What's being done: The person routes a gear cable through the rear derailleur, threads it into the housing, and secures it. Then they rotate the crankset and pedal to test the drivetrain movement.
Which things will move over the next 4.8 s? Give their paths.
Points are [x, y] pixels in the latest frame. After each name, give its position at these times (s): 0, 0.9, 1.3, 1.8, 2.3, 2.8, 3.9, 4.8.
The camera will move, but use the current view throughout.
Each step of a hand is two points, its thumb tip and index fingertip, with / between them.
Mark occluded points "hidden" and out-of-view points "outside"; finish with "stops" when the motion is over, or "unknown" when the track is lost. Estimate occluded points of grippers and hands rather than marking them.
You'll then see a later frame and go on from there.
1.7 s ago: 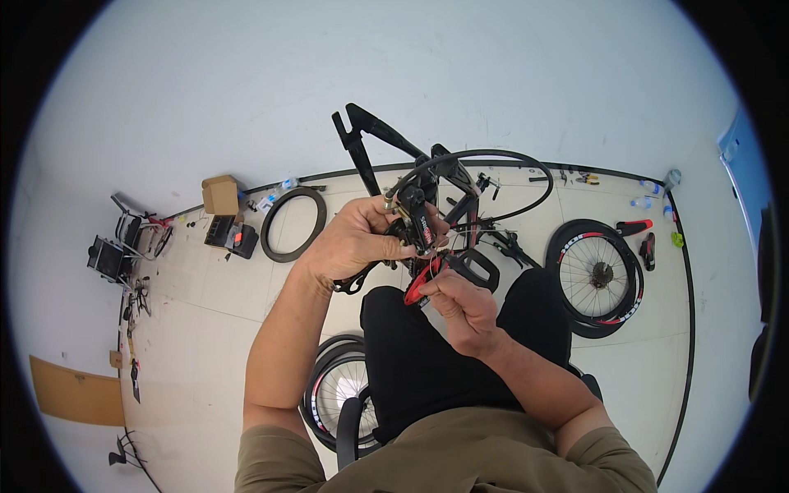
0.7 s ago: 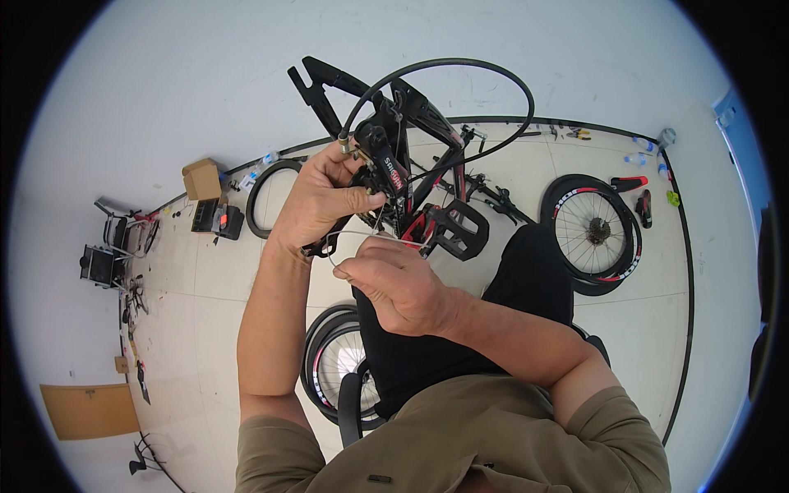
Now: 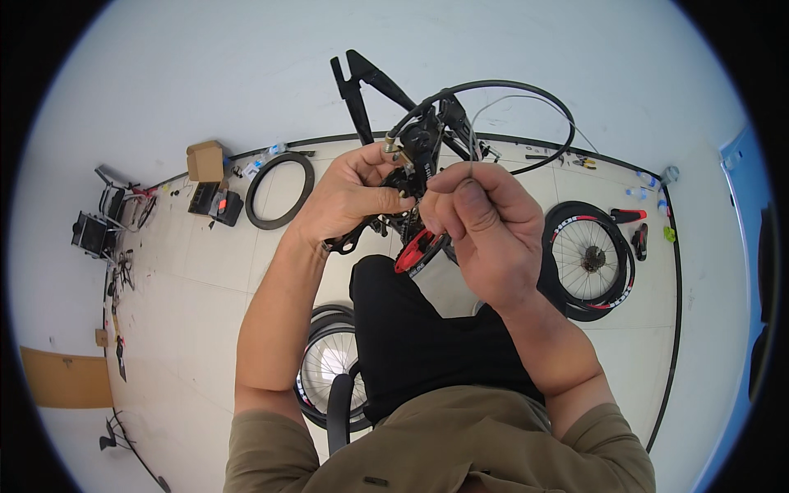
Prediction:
black and red bicycle frame: [438, 142] [448, 137] [452, 158] [389, 124] [361, 137] [369, 125] [462, 152] [458, 149]
black rear derailleur: [414, 173] [415, 173] [422, 170] [435, 163] [452, 163] [453, 161] [421, 175] [418, 179]
gear cable with black housing: [536, 90] [534, 94] [534, 91] [557, 84] [506, 83] [509, 85] [554, 108] [553, 111]
red crankset with black pedals: [417, 251] [418, 247] [417, 248] [398, 249] [384, 248] [384, 248] [421, 258] [425, 251]
left hand: [406, 203]/[416, 164] [413, 209]/[425, 168] [413, 205]/[421, 169] [427, 206]/[434, 172] [442, 204]/[439, 177] [439, 202]/[445, 176] [412, 212]/[421, 176] [410, 214]/[420, 173]
right hand: [467, 183]/[433, 182] [474, 177]/[441, 163] [562, 244]/[536, 204] [545, 221]/[522, 212] [541, 295]/[508, 286] [499, 248]/[468, 261] [449, 206]/[434, 243] [461, 199]/[465, 205]

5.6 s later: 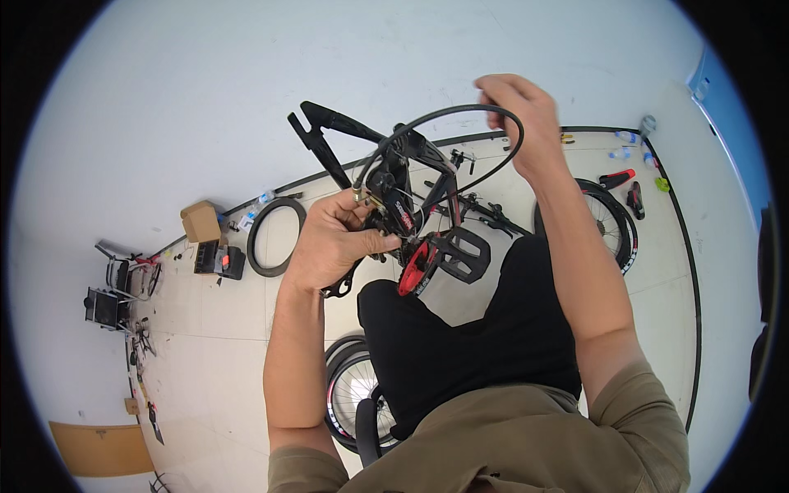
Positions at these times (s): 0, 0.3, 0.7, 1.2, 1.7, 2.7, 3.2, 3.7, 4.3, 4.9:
black and red bicycle frame: [429, 179] [429, 184] [432, 184] [432, 180] [419, 183] [411, 184] [403, 194] [398, 191] [384, 171] [399, 179]
black rear derailleur: [394, 207] [391, 209] [393, 209] [384, 204] [367, 222] [350, 237] [313, 217] [293, 183] [297, 159] [299, 181]
gear cable with black housing: [496, 108] [489, 117] [496, 118] [485, 111] [484, 90] [495, 99] [504, 103] [474, 145] [404, 54] [387, 70]
red crankset with black pedals: [419, 266] [418, 264] [420, 262] [422, 262] [420, 262] [419, 260] [418, 264] [412, 259] [390, 247] [409, 249]
left hand: [395, 241]/[396, 200] [394, 244]/[395, 206] [397, 246]/[397, 211] [381, 240]/[397, 208] [333, 205]/[364, 192] [383, 240]/[366, 212] [361, 231]/[348, 195] [277, 199]/[227, 165] [286, 182]/[255, 159] [284, 198]/[270, 174]
right hand: [487, 83]/[476, 87] [371, 140]/[366, 153] [372, 163]/[379, 161] [388, 142]/[389, 147] [394, 141]/[396, 145] [436, 119]/[424, 119] [431, 106]/[420, 113] [415, 94]/[407, 104] [482, 197]/[477, 192] [552, 267]/[545, 257]

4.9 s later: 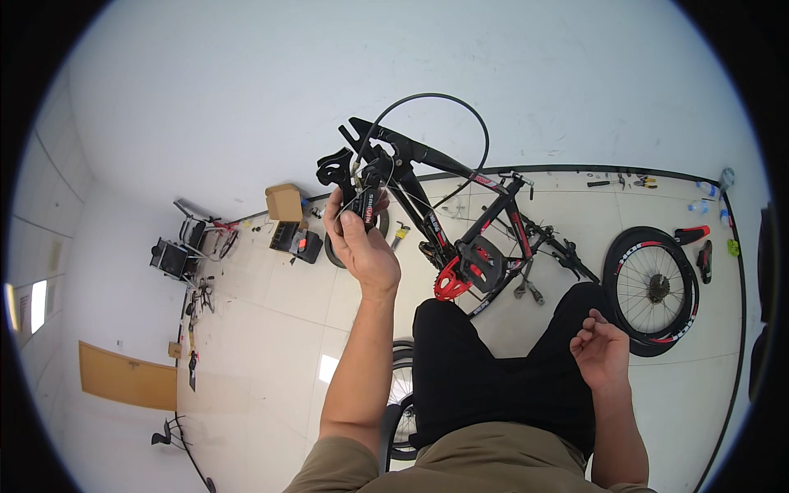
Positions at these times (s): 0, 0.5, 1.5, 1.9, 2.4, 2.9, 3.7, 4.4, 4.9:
black and red bicycle frame: [456, 210] [465, 208] [466, 218] [476, 225] [482, 226] [482, 225] [470, 220] [472, 219] [450, 215]
black rear derailleur: [362, 197] [360, 199] [361, 189] [344, 189] [341, 192] [336, 192] [322, 180] [330, 179] [347, 179]
gear cable with black housing: [454, 99] [450, 106] [457, 86] [440, 80] [437, 84] [440, 97] [396, 77] [410, 82] [463, 129]
red crankset with black pedals: [454, 279] [461, 278] [461, 284] [469, 283] [470, 282] [469, 279] [463, 269] [465, 268] [445, 274]
left hand: [345, 212]/[338, 186] [345, 218]/[343, 194] [341, 206]/[338, 184] [333, 208]/[339, 183] [327, 208]/[340, 178] [323, 210]/[342, 178] [312, 196]/[332, 171] [313, 197]/[334, 175] [330, 198]/[338, 173]
right hand: [597, 322]/[594, 310] [617, 315]/[609, 304] [628, 303]/[619, 294] [630, 304]/[622, 294] [629, 306]/[619, 296] [629, 311]/[620, 298] [634, 313]/[625, 301] [633, 312]/[624, 299] [532, 303]/[533, 282]

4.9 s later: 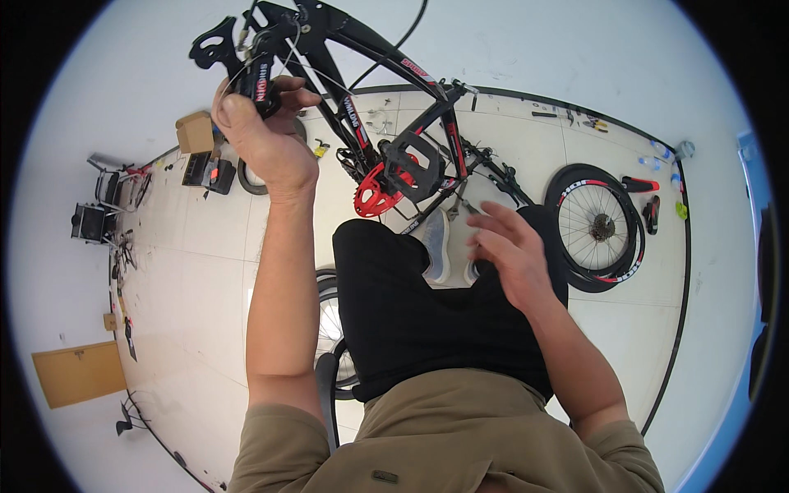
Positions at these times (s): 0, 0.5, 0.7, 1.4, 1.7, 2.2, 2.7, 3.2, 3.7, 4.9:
black and red bicycle frame: [388, 117] [377, 106] [387, 94] [390, 111] [399, 110] [400, 110] [400, 109] [399, 108] [408, 120] [445, 89]
black rear derailleur: [253, 74] [249, 77] [237, 73] [221, 80] [209, 83] [211, 82] [210, 84] [206, 80] [202, 79] [246, 15]
gear cable with black housing: [419, 15] outside outside [470, 15] [443, 23] [444, 19] [438, 19] [432, 18] [408, 9] outside
red crankset with black pedals: [380, 191] [380, 188] [385, 185] [391, 188] [384, 189] [385, 188] [385, 187] [390, 182] [401, 178] [413, 144]
left hand: [227, 98]/[242, 71] [276, 95]/[260, 73] [385, 97]/[335, 66] [363, 76]/[360, 80] [354, 74]/[352, 76] [357, 75]/[357, 79] [355, 75]/[352, 78] [353, 75]/[351, 77] [349, 75]/[346, 75] [386, 41]/[380, 39]
right hand: [486, 230]/[483, 205] [423, 155]/[420, 156] [439, 149]/[439, 147] [466, 192]/[466, 196] [447, 220]/[449, 218] [477, 180]/[471, 183] [485, 164]/[462, 165] [364, 251]/[351, 239] [367, 210]/[355, 210] [444, 125]/[431, 125]

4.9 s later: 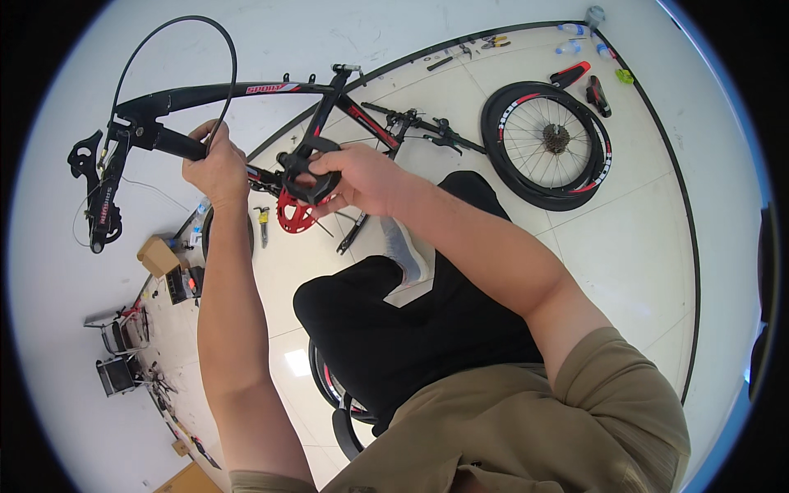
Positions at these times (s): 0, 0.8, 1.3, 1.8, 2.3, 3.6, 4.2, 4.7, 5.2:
black and red bicycle frame: [302, 123] [287, 132] [289, 129] [297, 141] [296, 143] [286, 143] [291, 134] [295, 138] [293, 141]
gear cable with black housing: [203, 18] [247, 39] [240, 49] [143, 166] [149, 167] [210, 120] [218, 99] [222, 105] [216, 111]
red crankset with black pedals: [300, 201] [296, 190] [294, 190] [292, 188] [292, 189] [291, 194] [295, 190] [304, 188] [309, 187]
left hand: [221, 123]/[217, 124] [217, 116]/[220, 117] [215, 116]/[216, 117] [206, 109]/[210, 114] [206, 111]/[209, 113] [208, 118]/[206, 116] stops
right hand: [314, 166]/[306, 169] [331, 296]/[321, 295] [389, 205]/[383, 205] [384, 202]/[378, 200] [386, 202]/[379, 199] [396, 146]/[395, 153] [360, 199]/[363, 189] [336, 261]/[344, 236] [362, 239]/[362, 244]

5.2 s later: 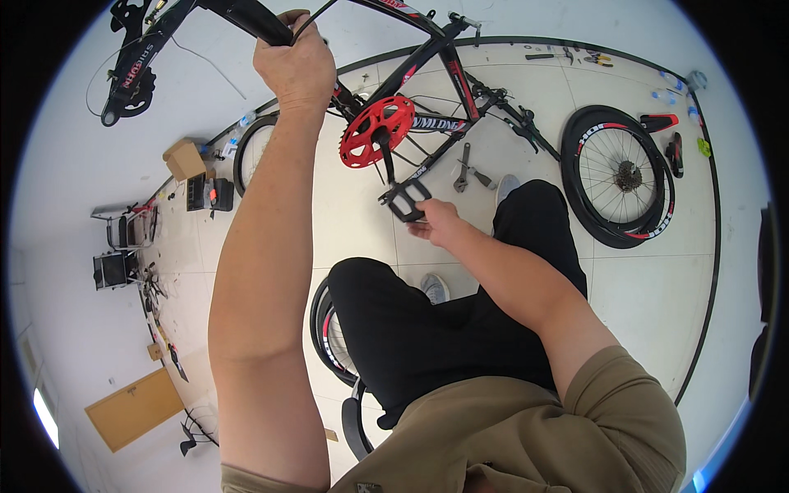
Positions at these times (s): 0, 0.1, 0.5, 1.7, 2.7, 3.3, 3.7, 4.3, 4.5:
right hand: [417, 202]/[414, 207] [427, 196]/[425, 199] [486, 109]/[490, 101] [420, 251]/[415, 252] [418, 248]/[411, 249] [419, 249]/[411, 250] [419, 247]/[411, 249] [402, 245]/[389, 230] [389, 246]/[382, 217]

